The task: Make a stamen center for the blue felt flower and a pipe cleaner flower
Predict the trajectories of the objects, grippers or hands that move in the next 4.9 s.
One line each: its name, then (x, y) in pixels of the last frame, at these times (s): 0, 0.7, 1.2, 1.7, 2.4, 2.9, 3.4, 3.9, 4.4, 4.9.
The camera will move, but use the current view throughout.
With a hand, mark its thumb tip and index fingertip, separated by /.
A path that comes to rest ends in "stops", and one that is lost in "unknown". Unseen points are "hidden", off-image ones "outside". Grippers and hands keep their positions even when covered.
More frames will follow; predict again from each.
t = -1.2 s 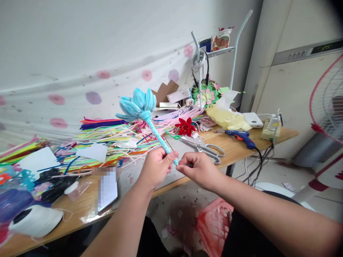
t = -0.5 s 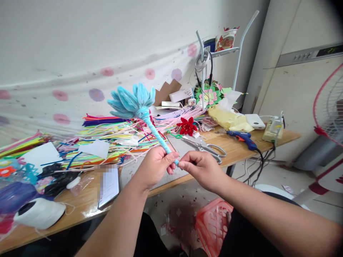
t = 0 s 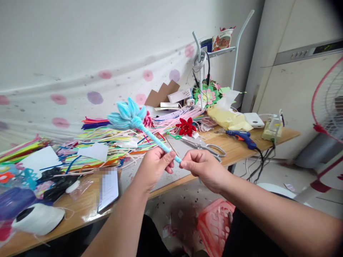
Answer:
light blue pipe cleaner flower: (137, 123) (152, 117) (158, 119) (156, 116) (147, 115) (153, 104) (124, 127) (137, 124) (135, 122) (132, 126)
left hand: (177, 153)/(174, 161) (180, 153)/(173, 162) (182, 154)/(173, 166) (168, 166)/(167, 167) (169, 163)/(169, 170) (173, 203)/(185, 192) (143, 139)/(153, 145) (148, 134)/(155, 139) (145, 131)/(149, 150) (141, 133)/(150, 151)
right hand: (179, 165)/(186, 170) (177, 168)/(182, 173) (179, 166)/(185, 172) (179, 160)/(186, 166) (178, 165)/(182, 170) (179, 164)/(185, 169) (169, 171)/(175, 178) (172, 173)/(175, 176) (168, 181)/(176, 184) (173, 179)/(173, 181)

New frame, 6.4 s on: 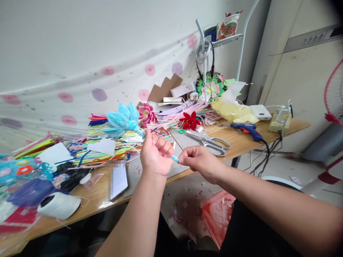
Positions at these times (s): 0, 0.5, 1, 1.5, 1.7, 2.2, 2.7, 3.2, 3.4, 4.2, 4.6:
light blue pipe cleaner flower: (131, 126) (143, 128) (149, 115) (142, 104) (144, 116) (167, 108) (159, 102) (166, 108) (164, 113) (161, 110) (175, 105)
left hand: (149, 128)/(154, 146) (163, 132)/(167, 140) (164, 128)/(168, 134) (158, 123)/(167, 132) (162, 127)/(166, 131) (171, 124)/(177, 128) (165, 122)/(173, 129) (180, 132)/(171, 131) (177, 132)/(175, 131) (178, 132)/(171, 127) (184, 134)/(181, 131)
right hand: (178, 162)/(181, 165) (182, 161)/(184, 161) (183, 160)/(186, 162) (178, 167)/(185, 168) (181, 160)/(183, 163) (179, 166)/(186, 167) (186, 174)/(187, 174) (181, 167)/(184, 170) (180, 170)/(184, 171) (183, 166)/(187, 167) (180, 164)/(186, 165)

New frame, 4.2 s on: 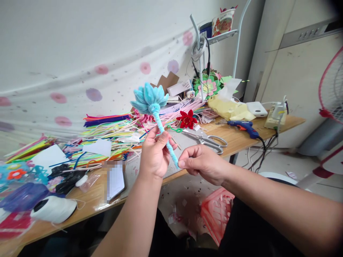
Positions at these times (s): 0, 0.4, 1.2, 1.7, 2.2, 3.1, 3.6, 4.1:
light blue pipe cleaner flower: (154, 109) (168, 103) (163, 109) (161, 109) (157, 110) (175, 100) (189, 104) (174, 120)
left hand: (171, 131)/(165, 126) (178, 133)/(175, 130) (173, 134)/(170, 132) (174, 135)/(170, 130) (177, 136)/(172, 132) (181, 161)/(181, 165) (183, 164)/(184, 165) (180, 164)/(184, 168)
right hand: (177, 166)/(182, 167) (174, 164)/(181, 164) (174, 164)/(183, 165) (177, 164)/(181, 165) (177, 163)/(184, 165) (177, 156)/(183, 160) (178, 144)/(175, 148) (172, 150)/(170, 150)

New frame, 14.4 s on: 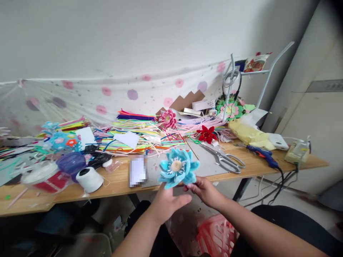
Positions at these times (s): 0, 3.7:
light blue pipe cleaner flower: (179, 171) (184, 108)
left hand: (187, 196)/(182, 173) (185, 152)/(186, 149)
right hand: (185, 185)/(183, 191) (184, 111)/(185, 110)

